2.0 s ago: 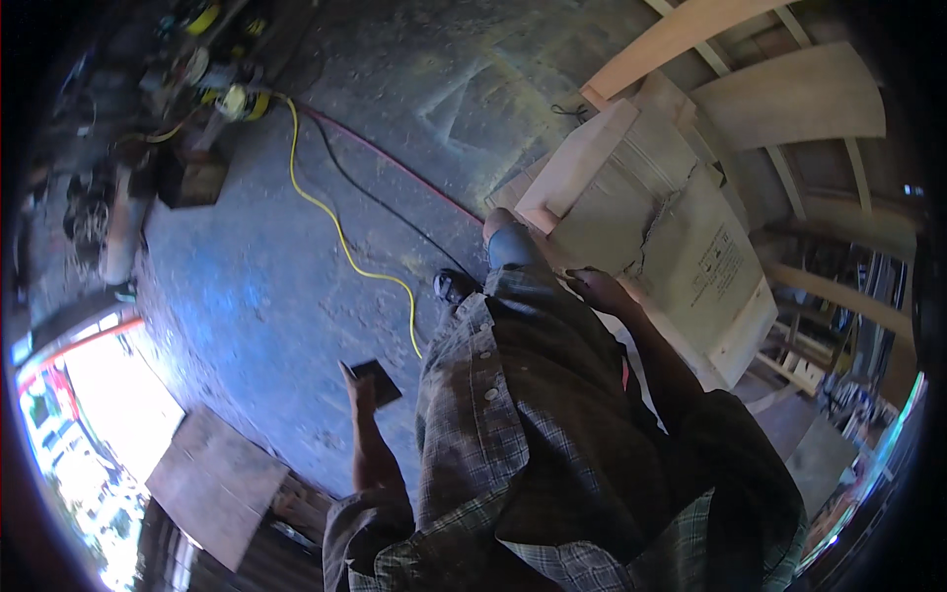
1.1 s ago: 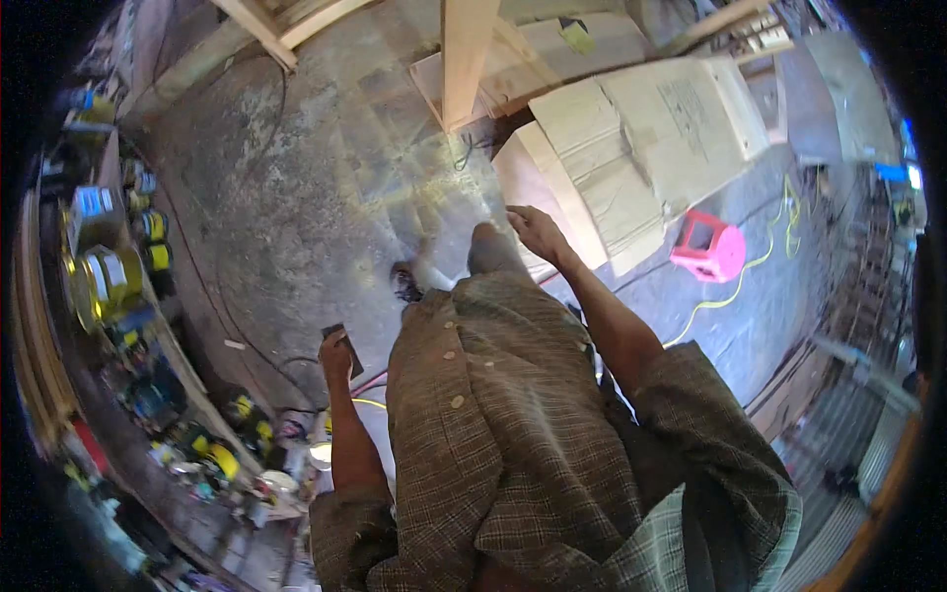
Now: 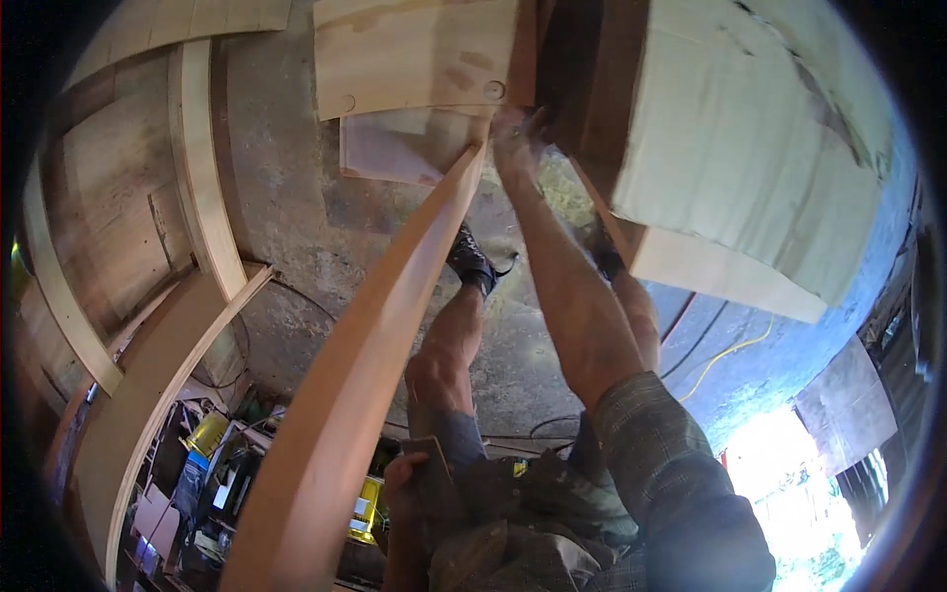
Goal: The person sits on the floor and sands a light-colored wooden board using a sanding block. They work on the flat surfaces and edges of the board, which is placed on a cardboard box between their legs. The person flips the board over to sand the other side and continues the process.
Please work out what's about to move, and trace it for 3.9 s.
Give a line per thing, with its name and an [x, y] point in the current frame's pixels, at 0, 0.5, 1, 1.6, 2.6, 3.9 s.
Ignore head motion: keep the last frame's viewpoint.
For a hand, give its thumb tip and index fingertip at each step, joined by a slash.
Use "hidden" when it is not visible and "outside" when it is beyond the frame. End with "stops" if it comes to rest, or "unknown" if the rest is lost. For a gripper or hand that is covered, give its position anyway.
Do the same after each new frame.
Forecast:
sanding block: [429, 474] [447, 483] [439, 475] [458, 457] [541, 459] [750, 463]
light wooden board with round hinge holes: [425, 52] [421, 75] [421, 68] outside hidden hidden
left hand: [407, 470]/[416, 458] [420, 468]/[439, 459] [419, 463]/[435, 452] [444, 449]/[458, 433] [535, 453]/[542, 430] [761, 462]/[777, 425]
right hand: [492, 124]/[537, 110] [505, 92]/[519, 95] [492, 75]/[492, 80] outside unknown

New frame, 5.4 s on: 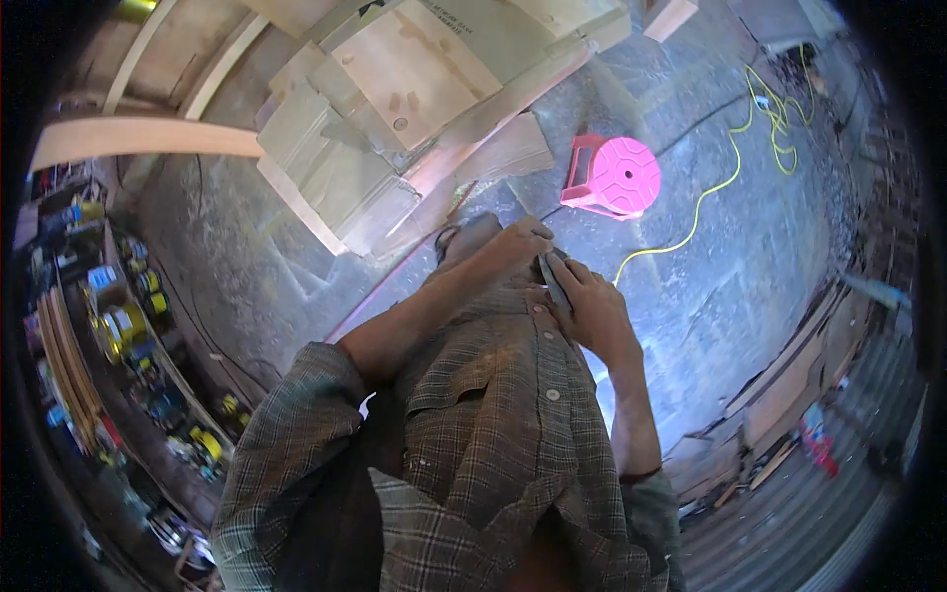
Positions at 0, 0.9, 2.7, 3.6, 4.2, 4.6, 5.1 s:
sanding block: [553, 278] [530, 82] hidden outside hidden hidden hidden
pink plastic stool: [613, 176] [613, 176] [613, 176] [593, 145] [590, 149] [571, 148] [562, 151]
left hand: [546, 247]/[549, 238] [415, 181]/[396, 183] [381, 151]/[364, 162] [568, 221]/[564, 221] [521, 149]/[516, 152] [496, 150]/[491, 154] [533, 187]/[528, 189]
right hand: [549, 296]/[553, 255] [548, 96]/[533, 77] outside outside [552, 2]/outside [554, 5]/outside [565, 3]/outside

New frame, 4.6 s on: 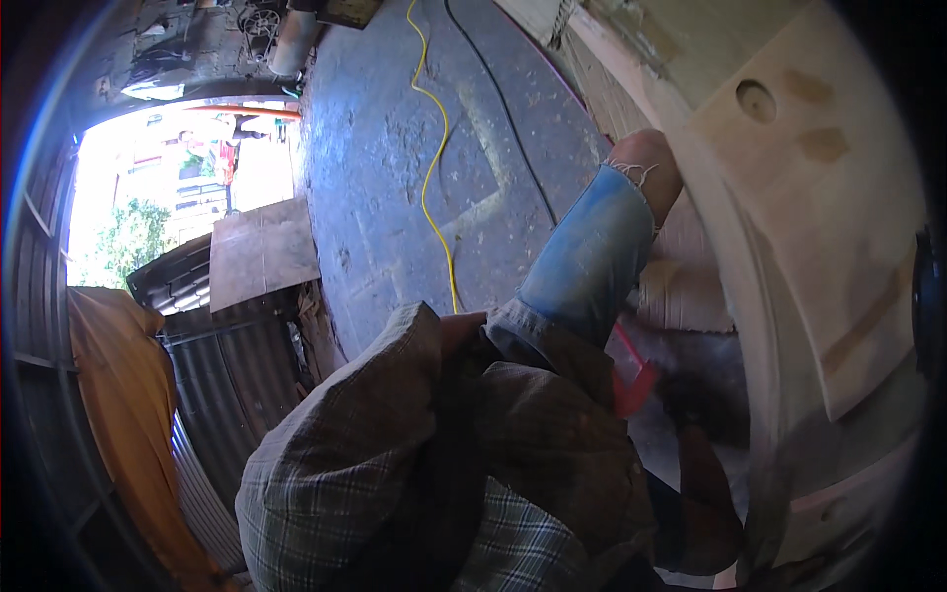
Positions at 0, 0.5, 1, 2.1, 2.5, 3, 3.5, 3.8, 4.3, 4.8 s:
sanding block: hidden hidden hidden [846, 483] [832, 387] [823, 341] [857, 329] [835, 325] [879, 308] [833, 334]
light wooden board with round hinge holes: [821, 207] [821, 207] [821, 207] [858, 209] [883, 270] [866, 311] [849, 314] [841, 296] [863, 293] [864, 302]
pink plastic stool: [630, 373] [641, 354] [633, 341] stops
left hand: [690, 242]/[688, 231] [615, 277]/[618, 268] [510, 104]/[517, 88] [723, 131]/[727, 107] [840, 172]/[819, 151] unknown
right hand: [841, 484]/[847, 483] [830, 503]/[838, 502] unknown

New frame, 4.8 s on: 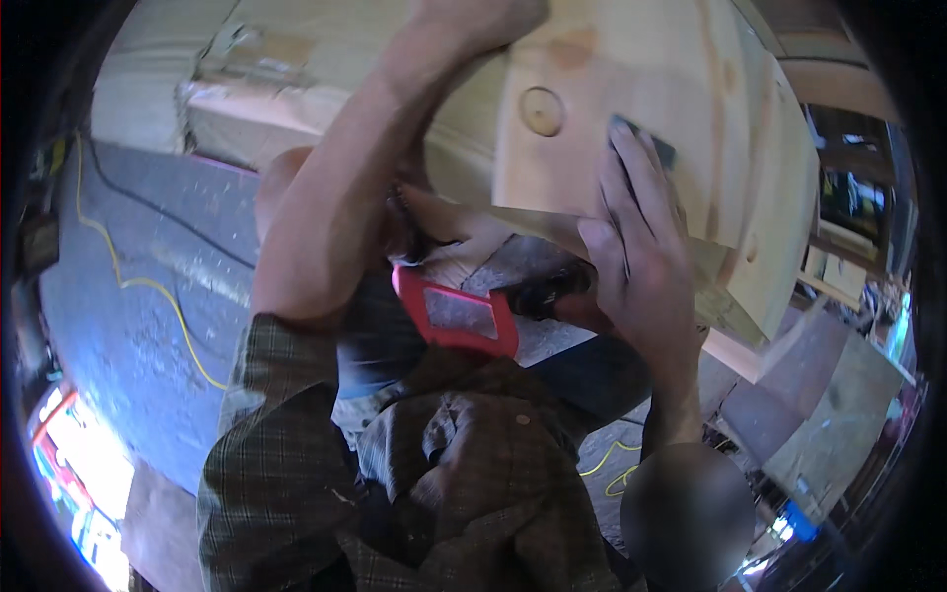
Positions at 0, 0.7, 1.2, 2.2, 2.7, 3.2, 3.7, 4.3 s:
sanding block: [641, 170] [628, 156] [683, 90] [638, 87] [618, 98] [624, 110] [663, 111] [612, 119]
light wooden board with round hinge holes: [621, 111] [622, 110] [632, 129] [598, 137] [600, 139] [620, 140] [634, 128] [633, 103]
right hand: [596, 200]/[614, 134] [582, 172]/[597, 134] [643, 107]/[646, 77] [601, 132]/[607, 76] [567, 134]/[588, 89] [588, 160]/[598, 119] [611, 136]/[636, 91] [558, 149]/[580, 92]

